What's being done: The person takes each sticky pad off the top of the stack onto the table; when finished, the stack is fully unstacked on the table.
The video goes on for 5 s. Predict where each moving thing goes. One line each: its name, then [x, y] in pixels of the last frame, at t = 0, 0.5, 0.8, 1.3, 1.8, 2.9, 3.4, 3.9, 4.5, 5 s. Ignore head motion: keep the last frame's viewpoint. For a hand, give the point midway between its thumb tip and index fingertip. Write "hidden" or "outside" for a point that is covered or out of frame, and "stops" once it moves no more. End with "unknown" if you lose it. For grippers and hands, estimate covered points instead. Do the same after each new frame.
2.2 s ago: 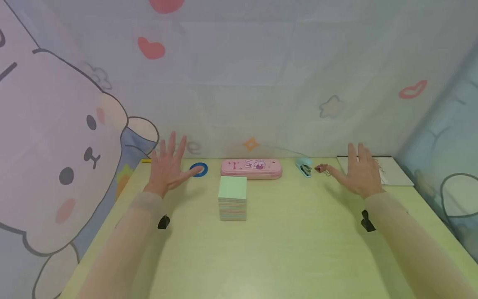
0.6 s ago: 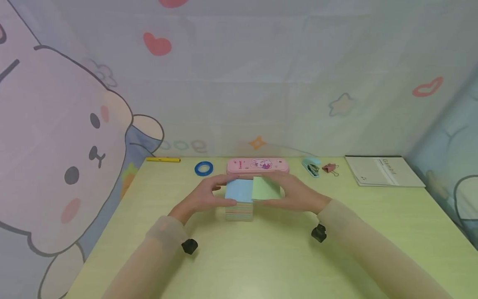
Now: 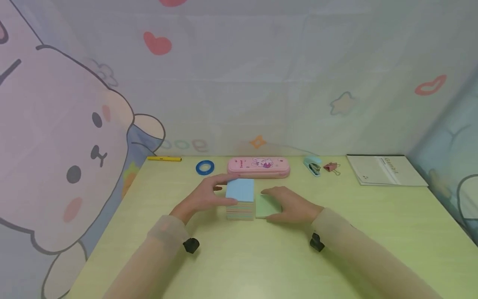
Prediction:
blue sticky pad: [240, 189] [240, 189] [240, 189] [240, 189] [245, 190] [295, 208] [295, 209] [296, 209] [294, 215] [294, 215]
green sticky pad: hidden hidden hidden hidden hidden [241, 193] [241, 193] [241, 193] [242, 193] [267, 194]
right hand: [261, 201] [261, 204] [261, 204] [244, 189] [237, 188] [286, 203] [286, 203] [284, 202] [232, 191] [254, 191]

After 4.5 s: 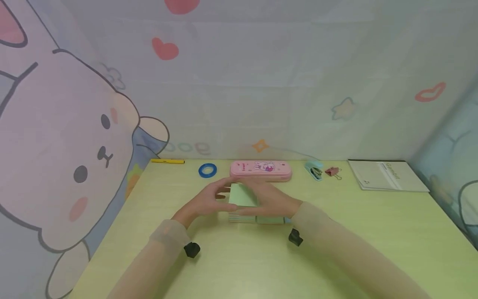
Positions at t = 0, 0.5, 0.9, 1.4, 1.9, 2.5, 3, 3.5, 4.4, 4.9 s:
green sticky pad: [243, 195] [268, 196] [316, 205] [324, 212] stops
yellow sticky pad: hidden [242, 197] [242, 197] [242, 197] [242, 197] [242, 197] [242, 197] [242, 197] [298, 199] [352, 210]
right hand: [234, 193] [255, 193] [304, 201] [311, 207] [312, 207] [311, 207] [311, 207] [259, 192] [289, 196] [338, 206]

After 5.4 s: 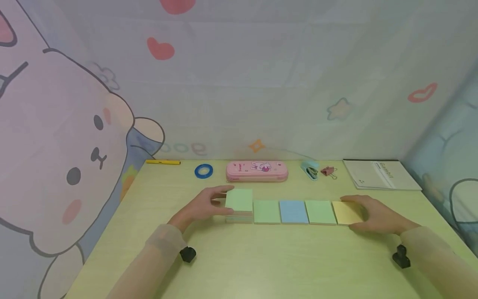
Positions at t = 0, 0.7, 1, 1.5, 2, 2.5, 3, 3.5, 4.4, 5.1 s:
green sticky pad: [239, 199] [239, 199] [239, 199] [239, 199] [239, 199] [245, 200] [268, 215] [258, 250] [246, 248] [239, 242]
right hand: [336, 209] [334, 209] [334, 208] [301, 192] [248, 195] [245, 197] [267, 213] [258, 243] [254, 239] [248, 235]

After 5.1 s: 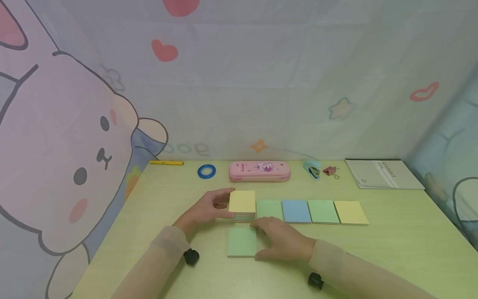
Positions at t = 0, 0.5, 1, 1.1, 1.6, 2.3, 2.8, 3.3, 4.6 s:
yellow sticky pad: [242, 201] [242, 201] [242, 201] [242, 201] [243, 201] [274, 205] [286, 229] [286, 244] [273, 241]
right hand: [251, 234] [252, 232] [252, 207] [248, 203] [241, 198] [269, 203] [281, 226] [281, 241] [269, 238]

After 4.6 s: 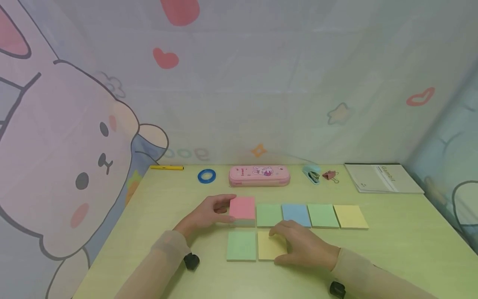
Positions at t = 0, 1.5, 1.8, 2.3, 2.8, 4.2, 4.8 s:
pink sticky pad: [242, 208] [242, 208] [249, 209] [294, 217] [314, 240] [303, 245] [303, 246]
right hand: [268, 242] [235, 206] [247, 207] [288, 215] [307, 237] [296, 241] [296, 242]

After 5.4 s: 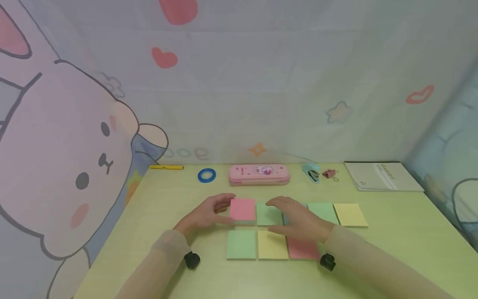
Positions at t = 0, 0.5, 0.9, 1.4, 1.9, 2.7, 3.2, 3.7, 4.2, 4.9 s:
pink sticky pad: [243, 209] [243, 209] [269, 208] [326, 226] [336, 242] [333, 244] [333, 244] [334, 247] hidden hidden
right hand: [264, 211] [242, 207] [266, 206] [321, 224] [328, 237] [324, 237] [324, 236] [293, 208] [248, 205] [240, 209]

